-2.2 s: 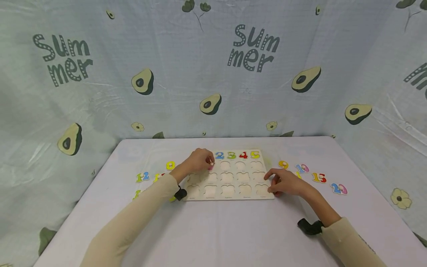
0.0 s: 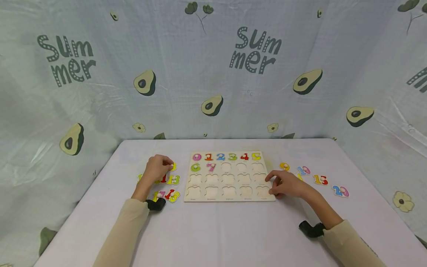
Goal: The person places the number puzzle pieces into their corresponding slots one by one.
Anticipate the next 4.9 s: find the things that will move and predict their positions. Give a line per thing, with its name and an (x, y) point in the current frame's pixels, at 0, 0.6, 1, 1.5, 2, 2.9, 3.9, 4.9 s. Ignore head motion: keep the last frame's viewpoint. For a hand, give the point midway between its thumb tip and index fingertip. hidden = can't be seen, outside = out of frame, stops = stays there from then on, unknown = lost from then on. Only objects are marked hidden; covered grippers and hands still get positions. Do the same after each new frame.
yellow number 8 puzzle piece: (173, 166) (175, 162) (188, 162) (202, 165) (215, 163) (227, 164) stops
left hand: (170, 165) (173, 160) (186, 161) (200, 164) (212, 163) (225, 163) (225, 166) (222, 162)

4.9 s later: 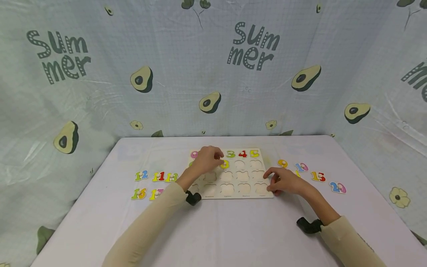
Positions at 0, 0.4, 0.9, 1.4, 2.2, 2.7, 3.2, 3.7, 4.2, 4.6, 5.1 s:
orange number 9 puzzle piece: (282, 163) (282, 163) (282, 163) (282, 163) (282, 163) (282, 163) (282, 162) (281, 162) (278, 157) (266, 154) (248, 157)
left hand: (220, 160) (198, 158) (187, 174) (187, 181) stops
right hand: (262, 184) (262, 184) (262, 184) (262, 184) (276, 163) (279, 159) (279, 162) (280, 164) (277, 158) (265, 156) (248, 158)

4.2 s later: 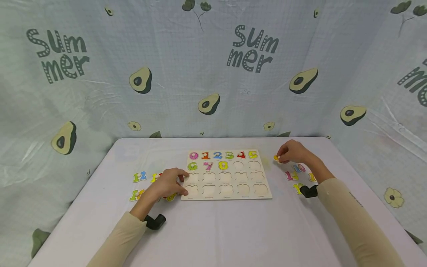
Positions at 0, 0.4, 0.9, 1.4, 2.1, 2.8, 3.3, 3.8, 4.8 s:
orange number 9 puzzle piece: (277, 158) (265, 156) (247, 158) (238, 161) (237, 164) stops
right hand: (275, 159) (263, 157) (246, 159) (237, 162) (235, 165) (235, 166) (235, 166) (237, 165) (270, 154)

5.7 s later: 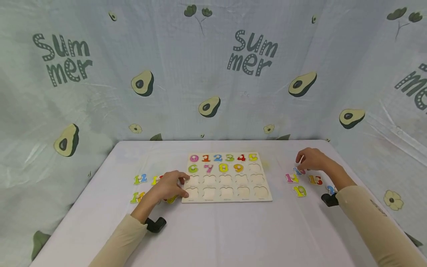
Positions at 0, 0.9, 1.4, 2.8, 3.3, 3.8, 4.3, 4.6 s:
blue and pink number 10 puzzle piece: (299, 171) (299, 170) (298, 169) (266, 158) (256, 164) stops
right hand: (294, 167) (295, 171) (295, 169) (262, 159) (252, 165) stops

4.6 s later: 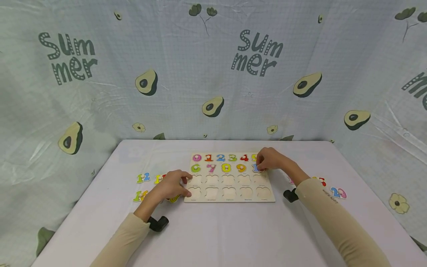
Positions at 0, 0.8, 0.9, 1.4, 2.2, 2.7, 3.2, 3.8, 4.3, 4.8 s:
left hand: (189, 186) (189, 186) (189, 186) (189, 186) (190, 186) (174, 170) (149, 162) (157, 174) (159, 179) (158, 179)
right hand: (255, 168) (255, 169) (254, 168) (255, 167) (265, 182) (265, 189) stops

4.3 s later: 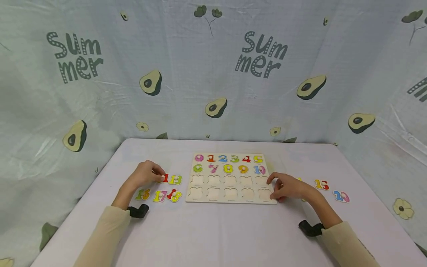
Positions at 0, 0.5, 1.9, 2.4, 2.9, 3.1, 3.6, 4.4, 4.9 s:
yellow and red number 11 puzzle piece: (163, 178) (163, 178) (182, 174) (196, 176) (199, 176) stops
left hand: (162, 178) (161, 178) (181, 173) (194, 174) (197, 175) (197, 176) (196, 178) (196, 180) (196, 176)

